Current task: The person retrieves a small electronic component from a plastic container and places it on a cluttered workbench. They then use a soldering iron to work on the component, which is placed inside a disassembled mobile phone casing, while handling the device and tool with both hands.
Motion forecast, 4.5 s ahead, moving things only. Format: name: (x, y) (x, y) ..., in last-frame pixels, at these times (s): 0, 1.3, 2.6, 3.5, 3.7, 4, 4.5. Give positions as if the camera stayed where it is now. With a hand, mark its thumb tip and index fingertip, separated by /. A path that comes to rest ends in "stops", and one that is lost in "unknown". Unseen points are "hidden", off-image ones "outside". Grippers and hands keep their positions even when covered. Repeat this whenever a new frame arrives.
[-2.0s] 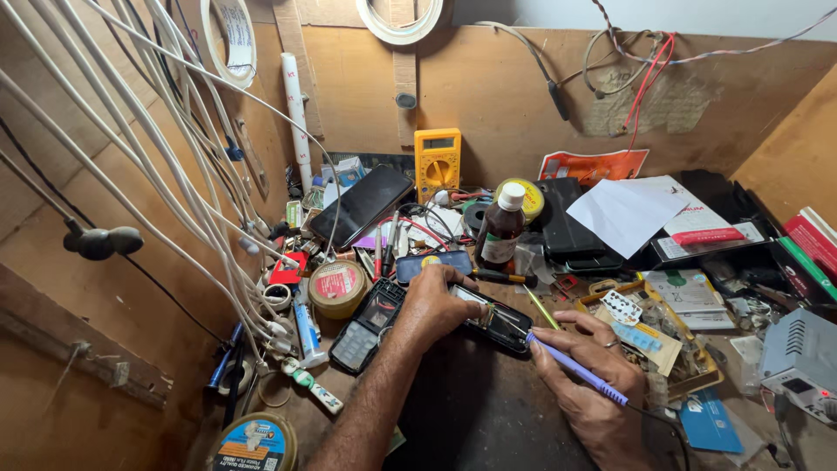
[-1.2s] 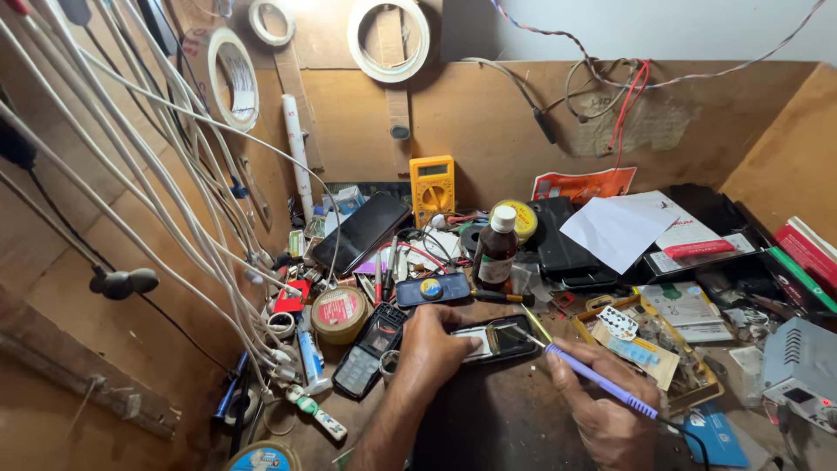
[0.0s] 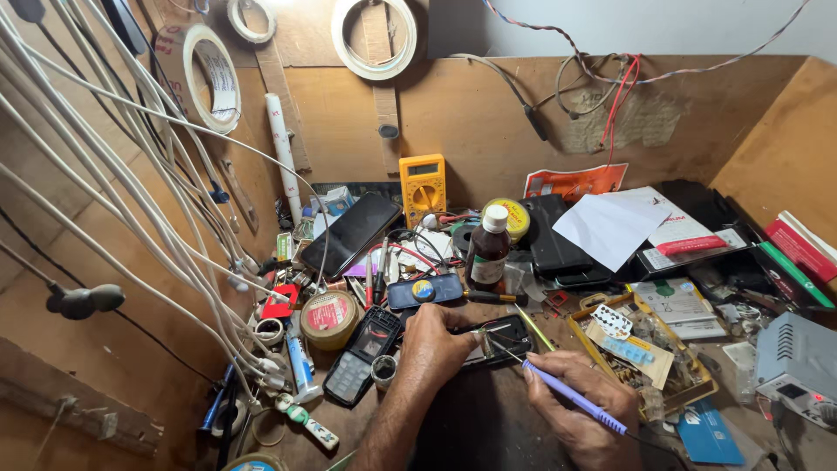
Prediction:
left hand: (478, 337)/(466, 326) (478, 338)/(465, 327) (479, 337)/(465, 326) (478, 338)/(466, 324) (484, 357)/(471, 316) (486, 365)/(470, 323) (486, 365)/(469, 324)

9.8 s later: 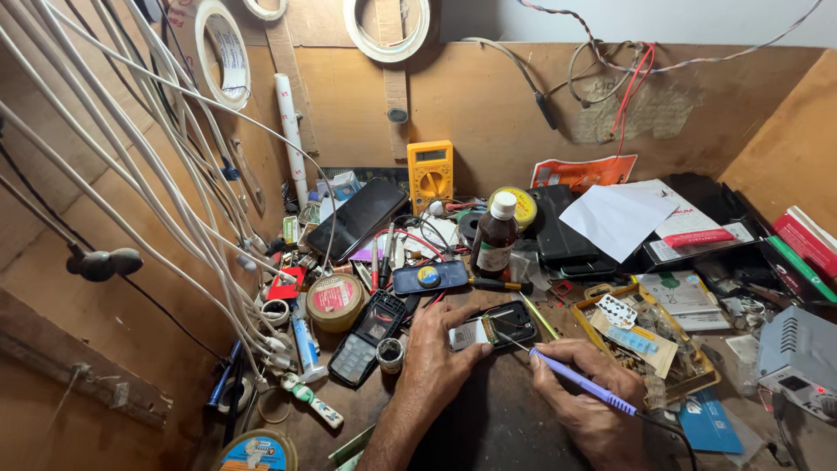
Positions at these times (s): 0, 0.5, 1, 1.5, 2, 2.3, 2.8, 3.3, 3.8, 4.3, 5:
purple soldering iron: (575, 378) (577, 379) (578, 381) (581, 382) (579, 382) (578, 380) (573, 379) (570, 379) (569, 378) (587, 379) (714, 361)
disassembled black phone: (490, 328) (490, 329) (491, 329) (491, 329) (491, 329) (489, 328) (489, 330) (489, 330) (490, 331) (491, 331) (528, 335)
left hand: (489, 353)/(474, 314) (489, 352)/(472, 312) (492, 353)/(475, 314) (490, 352)/(473, 312) (490, 352)/(474, 312) (489, 351)/(473, 311) (489, 352)/(474, 311) (491, 353)/(474, 313) (490, 354)/(474, 314) (491, 354)/(473, 314) (562, 340)/(536, 272)
right hand: (535, 363)/(541, 347) (536, 363)/(544, 347) (536, 363)/(543, 350) (537, 363)/(544, 352) (537, 364)/(544, 352) (536, 363)/(543, 351) (535, 361)/(542, 348) (533, 362)/(540, 348) (533, 360)/(540, 346) (545, 355)/(552, 341) (648, 331)/(656, 321)

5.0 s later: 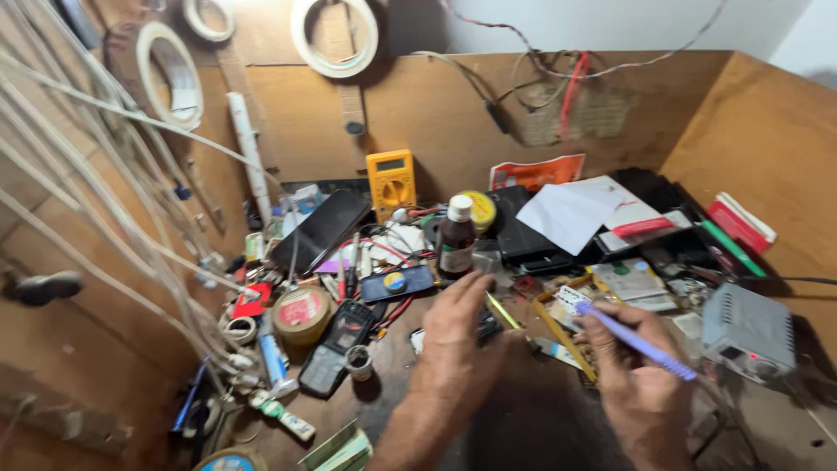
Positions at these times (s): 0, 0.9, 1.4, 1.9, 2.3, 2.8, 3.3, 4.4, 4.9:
purple soldering iron: (628, 336) outside outside (817, 384) stops
disassembled black phone: (481, 330) (481, 330) (481, 330) (481, 330) (458, 334) (434, 335) (454, 332) (449, 336) (461, 333)
small phone display screen: (418, 340) (418, 340) (418, 340) (418, 340) (442, 338) (425, 336) (442, 335) (457, 332) (463, 334)
left hand: (515, 334)/(487, 273) (799, 363)/(779, 296) (711, 341)/(700, 291) (533, 293)/(524, 281) (444, 370)/(424, 324) (531, 350)/(490, 331) (448, 365)/(421, 321) (433, 306)/(423, 294) (451, 365)/(447, 326)
right hand: (590, 319)/(597, 309) outside (818, 373)/(804, 405) (658, 353)/(643, 368) (470, 328)/(479, 304) (580, 238)/(554, 251) (479, 308)/(487, 302) (493, 317)/(493, 309) (489, 318)/(496, 309)

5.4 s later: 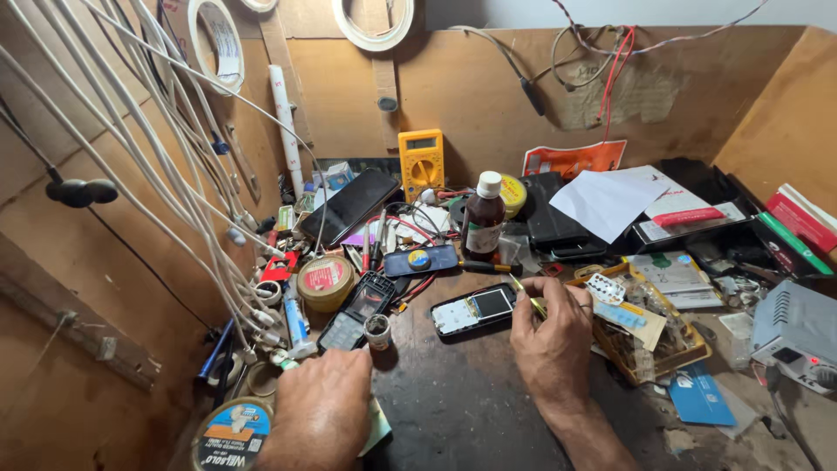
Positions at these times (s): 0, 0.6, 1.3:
small pale green plastic container: (375, 421) (405, 321) (435, 224)
left hand: (352, 381)/(360, 372) (412, 229)/(416, 214) (496, 332)/(477, 278)
right hand: (519, 297)/(526, 289) (523, 294)/(529, 285) (577, 302)/(582, 295)

